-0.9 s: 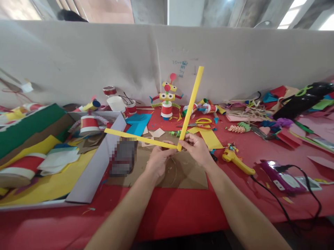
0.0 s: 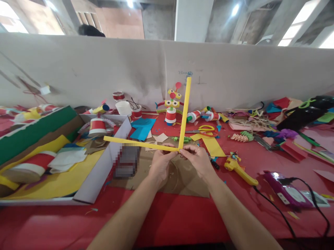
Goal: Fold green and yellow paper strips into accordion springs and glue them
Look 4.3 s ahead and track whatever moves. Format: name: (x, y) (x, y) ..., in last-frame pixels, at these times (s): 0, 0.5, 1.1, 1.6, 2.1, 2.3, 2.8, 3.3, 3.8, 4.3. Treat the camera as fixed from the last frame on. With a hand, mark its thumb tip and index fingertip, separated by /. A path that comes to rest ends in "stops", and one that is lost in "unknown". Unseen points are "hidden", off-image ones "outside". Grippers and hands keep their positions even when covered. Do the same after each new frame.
left hand: (179, 152)/(174, 147) (180, 152)/(175, 148) (179, 152)/(176, 148) (179, 152)/(176, 150) (177, 150)/(175, 150) (177, 149)/(174, 150) (178, 149)/(177, 151) (179, 150)/(178, 151) (178, 149)/(176, 150) (180, 150)/(180, 151)

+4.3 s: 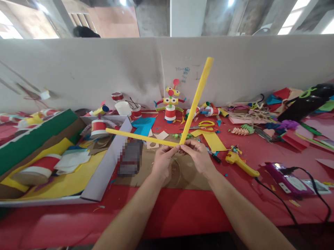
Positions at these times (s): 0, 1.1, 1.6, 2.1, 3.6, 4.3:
joined yellow paper strips: (181, 144) (182, 146) (180, 146) (179, 144) (181, 146) (192, 159)
left hand: (180, 146)/(180, 147) (179, 149)/(178, 147) (179, 147)/(179, 148) (177, 145)/(177, 147) (180, 147)/(181, 149) (193, 161)/(192, 161)
right hand: (182, 145)/(181, 147) (182, 145)/(182, 146) (179, 148)/(179, 146) (181, 145)/(178, 144) (182, 146)/(183, 149) (193, 162)/(193, 164)

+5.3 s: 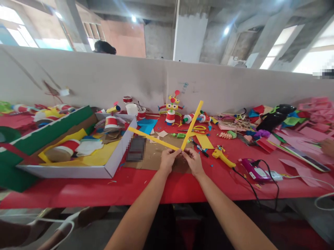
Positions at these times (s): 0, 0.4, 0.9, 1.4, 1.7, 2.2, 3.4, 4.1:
right hand: (182, 152)/(181, 153) (184, 150)/(182, 153) (183, 153)/(183, 147) (185, 148)/(183, 150) (183, 150)/(182, 150) (185, 149)/(184, 149) (187, 147)/(188, 147) (187, 148)/(187, 148)

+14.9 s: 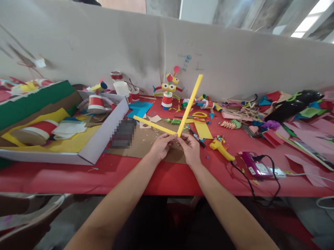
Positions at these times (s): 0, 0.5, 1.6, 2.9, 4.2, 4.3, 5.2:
right hand: (179, 138)/(179, 134) (180, 138)/(179, 137) (181, 137)/(180, 136) (176, 140)/(175, 135) (178, 138)/(177, 139) (179, 138)/(177, 139) (178, 139)/(177, 142)

